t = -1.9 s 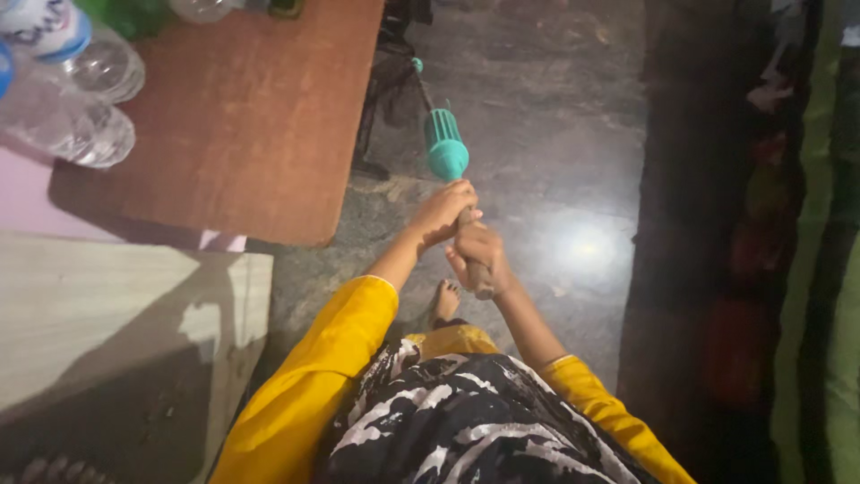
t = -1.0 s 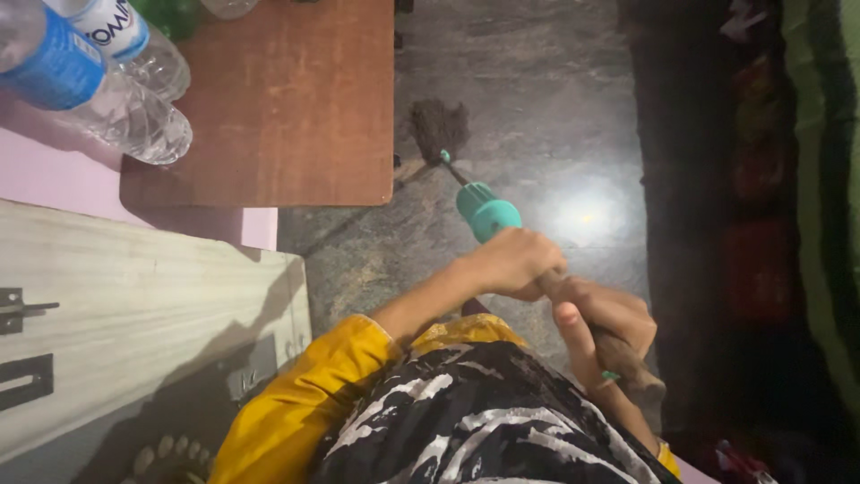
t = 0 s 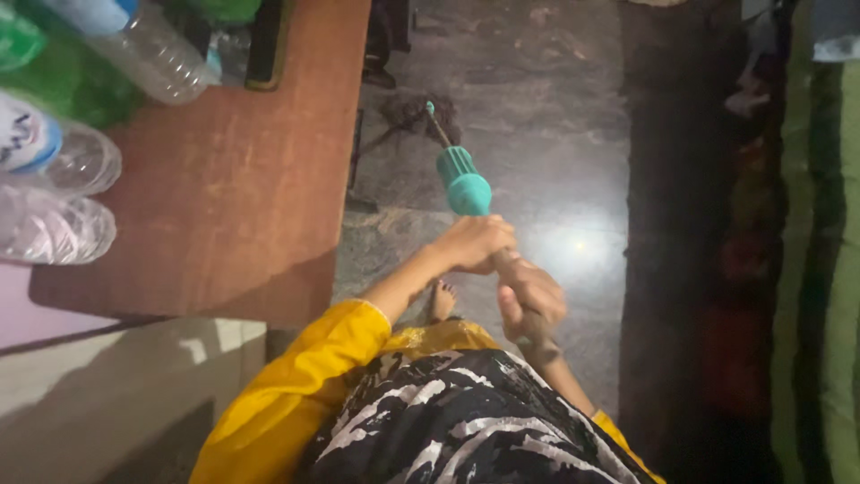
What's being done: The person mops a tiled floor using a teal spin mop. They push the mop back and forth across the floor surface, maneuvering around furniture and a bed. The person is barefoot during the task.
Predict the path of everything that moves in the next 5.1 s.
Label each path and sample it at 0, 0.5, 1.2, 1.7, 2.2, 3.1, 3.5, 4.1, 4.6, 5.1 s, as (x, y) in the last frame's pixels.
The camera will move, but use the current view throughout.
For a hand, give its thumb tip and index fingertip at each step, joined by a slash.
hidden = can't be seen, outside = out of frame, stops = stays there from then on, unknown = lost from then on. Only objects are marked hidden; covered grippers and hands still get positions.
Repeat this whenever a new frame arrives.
teal mop with wooden handle: (465, 187) (469, 107) (449, 178) (468, 69) outside (516, 158) (517, 172) (578, 46) (605, 26) (575, 148)
left hand: (506, 258)/(501, 255) (494, 174)/(491, 170) (494, 261)/(494, 253) (499, 159)/(494, 155) (533, 39)/(525, 39) (571, 269)/(577, 271) (546, 283)/(551, 274) (587, 115)/(584, 118) (608, 99)/(609, 88) (582, 228)/(579, 219)
right hand: (505, 285)/(511, 299) (479, 184)/(494, 197) (475, 277)/(489, 296) (468, 155)/(485, 164) (529, 2)/(539, 10) (593, 264)/(605, 296) (568, 281)/(568, 303) (570, 114)/(581, 120) (604, 70)/(610, 81) (561, 208)/(568, 221)

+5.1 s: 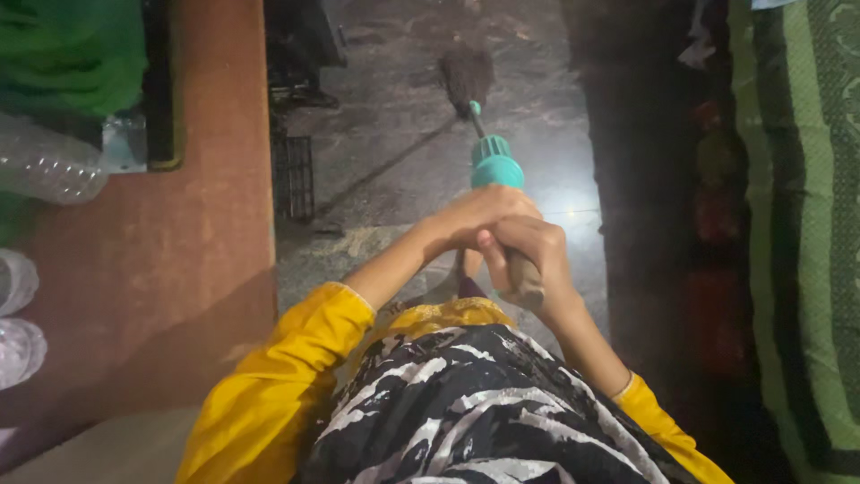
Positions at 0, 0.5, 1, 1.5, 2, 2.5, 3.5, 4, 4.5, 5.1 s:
teal mop with wooden handle: (496, 168) (498, 177) (539, 90) (580, 13) (581, 67) (516, 178) (685, 23) (693, 63) (601, 223) (654, 203)
left hand: (520, 244)/(518, 233) (525, 254)/(523, 242) (548, 169)/(545, 166) (588, 86)/(586, 82) (577, 139)/(580, 127) (513, 245)/(512, 233) (676, 107)/(677, 95) (670, 142)/(691, 130) (559, 293)/(563, 289) (615, 265)/(602, 252)
right hand: (486, 237)/(496, 249) (494, 239)/(501, 253) (523, 151)/(531, 162) (580, 57)/(583, 66) (566, 109)/(578, 127) (463, 224)/(484, 244) (700, 66)/(705, 77) (692, 115)/(698, 127) (526, 296)/(534, 297) (557, 255)/(571, 259)

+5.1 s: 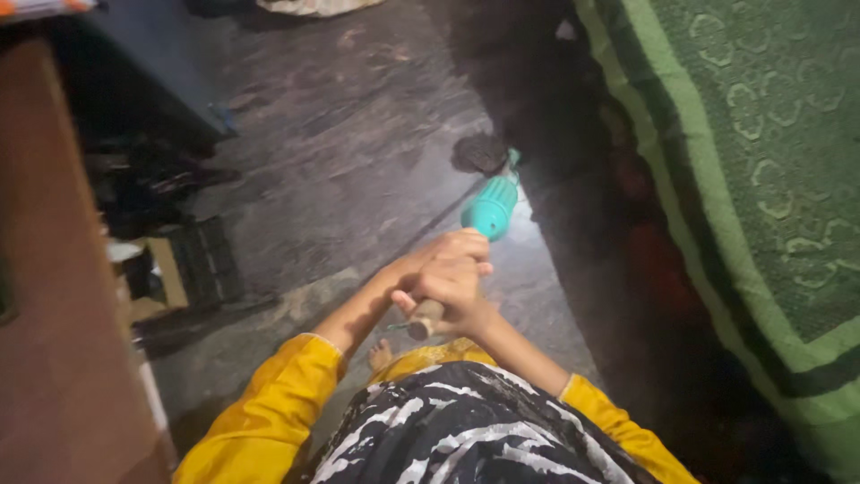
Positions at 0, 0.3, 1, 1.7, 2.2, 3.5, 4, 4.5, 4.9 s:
teal mop with wooden handle: (490, 211) (562, 138) (528, 230) (429, 331) (589, 266) outside (486, 322) (502, 297) outside
left hand: (482, 278)/(471, 267) (536, 209)/(543, 207) (482, 297)/(501, 274) (391, 329)/(391, 329) (557, 315)/(554, 304) outside (502, 383)/(502, 375) (514, 343)/(518, 336) outside
right hand: (400, 295)/(418, 294) (501, 222)/(506, 212) (425, 314)/(434, 298) (283, 394)/(276, 377) (506, 323)/(517, 327) outside (466, 435)/(491, 440) (478, 394)/(508, 401) outside

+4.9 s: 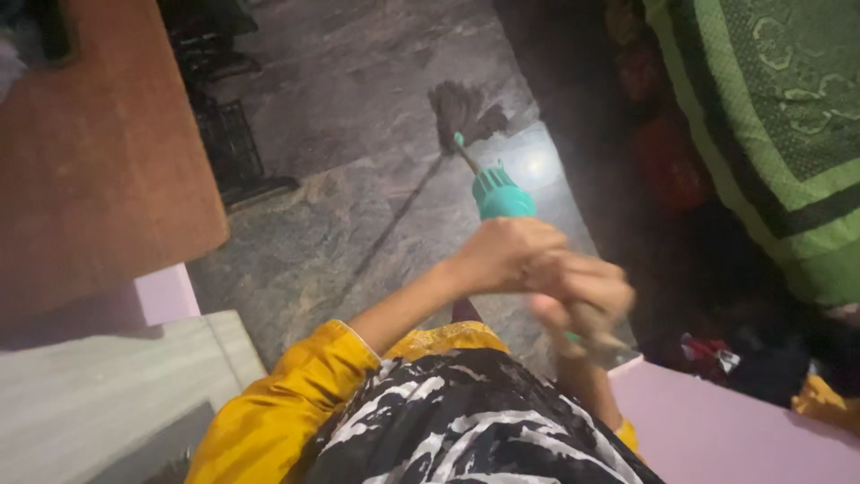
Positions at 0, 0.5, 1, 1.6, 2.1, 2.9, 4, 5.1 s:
teal mop with wooden handle: (503, 200) (516, 266) (506, 138) (468, 93) (476, 289) (406, 197) (466, 253) (328, 149)
left hand: (551, 276)/(543, 256) (639, 360)/(629, 330) (592, 206)/(584, 193) (518, 146)/(510, 145) (602, 345)/(592, 336) (511, 234)/(501, 233) (591, 299)/(588, 270) (389, 182)/(387, 176)
right hand: (533, 299)/(557, 306) (690, 397)/(681, 402) (616, 205)/(617, 224) (516, 135)/(518, 157) (675, 412)/(641, 409) (523, 238)/(516, 251) (640, 293)/(627, 312) (384, 187)/(385, 189)

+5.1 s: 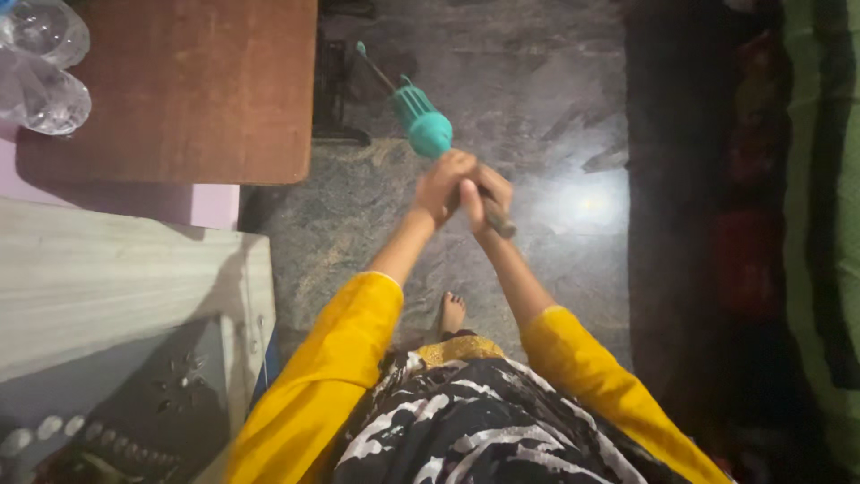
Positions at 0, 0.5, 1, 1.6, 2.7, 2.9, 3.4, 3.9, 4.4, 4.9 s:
teal mop with wooden handle: (426, 126) (473, 197) (478, 455) (490, 337) (496, 439) outside outside (619, 302) (586, 368) outside
left hand: (470, 179)/(470, 173) (530, 259)/(535, 250) outside (530, 396)/(533, 392) outside outside outside (605, 358)/(599, 347) (571, 435)/(555, 419) outside
right hand: (466, 184)/(465, 186) (527, 273)/(526, 275) outside (501, 470)/outside outside outside outside (577, 400)/(594, 417) outside outside

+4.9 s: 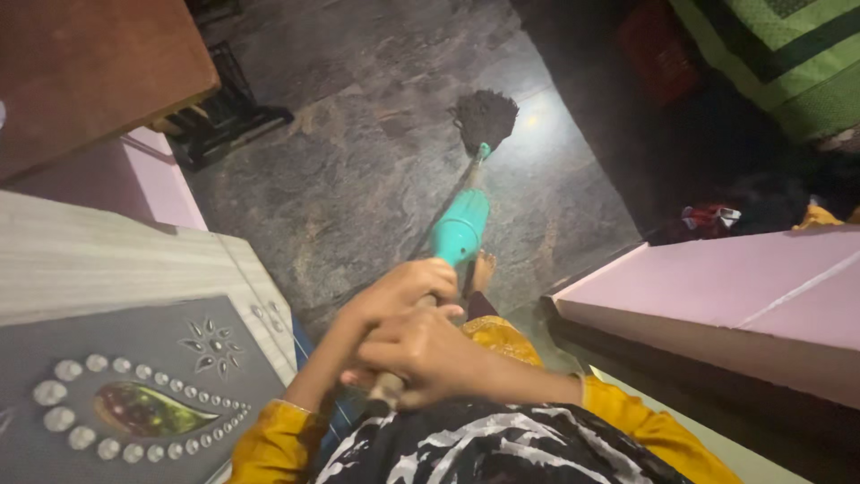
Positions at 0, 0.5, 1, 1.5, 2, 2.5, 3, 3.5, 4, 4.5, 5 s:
teal mop with wooden handle: (460, 230) (507, 135) (601, 44) (541, 140) (417, 257) (522, 144) (649, 71) (534, 169) (444, 240) (594, 141) (671, 122)
left hand: (459, 318)/(443, 308) (495, 209)/(484, 203) (595, 125)/(586, 117) (524, 210)/(513, 202) (377, 325)/(360, 323) (483, 208)/(474, 188) (620, 144)/(620, 141) (500, 227)/(486, 203) (402, 284)/(385, 267) (559, 193)/(546, 183) (642, 191)/(633, 181)
right hand: (354, 390)/(380, 374) (428, 260)/(427, 243) (573, 121)/(590, 126) (458, 264)/(447, 249) (239, 421)/(241, 394) (388, 242)/(388, 223) (606, 129)/(626, 137) (409, 261)/(407, 240) (268, 339)/(285, 304) (470, 224)/(490, 203) (615, 178)/(631, 192)

